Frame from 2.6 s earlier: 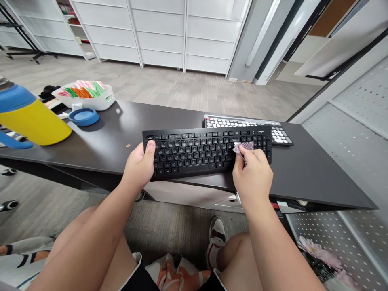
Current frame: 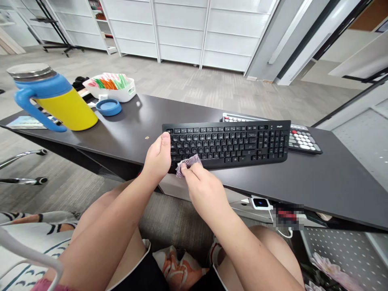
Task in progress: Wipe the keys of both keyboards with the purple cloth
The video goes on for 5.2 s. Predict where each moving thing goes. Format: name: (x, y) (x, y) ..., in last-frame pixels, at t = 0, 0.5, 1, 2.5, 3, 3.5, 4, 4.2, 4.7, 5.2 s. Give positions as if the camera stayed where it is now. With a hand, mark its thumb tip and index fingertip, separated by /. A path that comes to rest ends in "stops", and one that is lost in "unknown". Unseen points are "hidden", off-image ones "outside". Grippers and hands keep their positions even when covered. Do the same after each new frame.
left hand: (167, 132)/(177, 141) (169, 133)/(178, 137) (170, 133)/(178, 138) (174, 134)/(179, 138) stops

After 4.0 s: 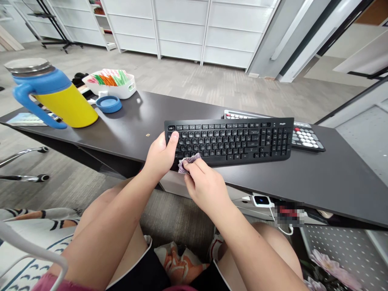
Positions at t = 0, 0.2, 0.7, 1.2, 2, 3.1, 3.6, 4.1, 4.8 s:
purple patterned cloth: (189, 162) (189, 162) (189, 161) (189, 162) (189, 162) (189, 162) (189, 161) (243, 145) (233, 141)
right hand: (189, 172)/(183, 166) (189, 173)/(183, 166) (189, 173)/(183, 166) (189, 173)/(183, 166) (189, 173)/(183, 166) (189, 172)/(183, 166) (189, 172)/(183, 167) (256, 141)/(251, 139) (241, 153)/(234, 137)

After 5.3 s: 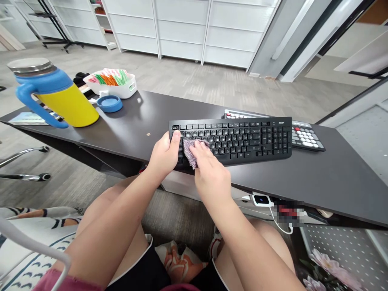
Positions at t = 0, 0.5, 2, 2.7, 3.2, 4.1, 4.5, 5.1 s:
purple patterned cloth: (192, 151) (183, 157) (185, 159) (185, 159) (184, 159) (183, 169) (200, 186) (263, 143)
right hand: (203, 162)/(189, 147) (192, 166)/(180, 155) (195, 167)/(181, 158) (195, 168)/(181, 158) (195, 167)/(179, 158) (191, 176)/(177, 169) (217, 186)/(197, 178) (264, 154)/(263, 142)

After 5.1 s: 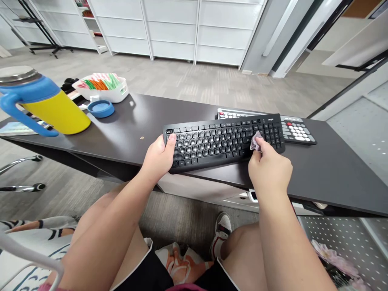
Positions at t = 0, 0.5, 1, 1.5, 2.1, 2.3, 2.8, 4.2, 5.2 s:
purple patterned cloth: (256, 141) (241, 142) stops
right hand: (257, 152)/(256, 140) (243, 155)/(239, 142) (242, 155)/(239, 142) (241, 154)/(238, 141) (240, 153)/(238, 141) stops

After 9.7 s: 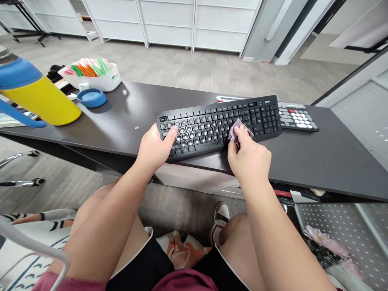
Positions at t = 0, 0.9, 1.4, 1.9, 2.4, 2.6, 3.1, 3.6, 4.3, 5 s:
purple patterned cloth: (238, 130) (238, 129) (238, 129) (238, 129) (223, 133) (214, 137) (204, 143) stops
right hand: (234, 143)/(235, 128) (237, 142)/(235, 129) (237, 142)/(235, 129) (236, 142)/(234, 130) (224, 146)/(219, 134) (215, 149)/(210, 137) (207, 157)/(200, 144) stops

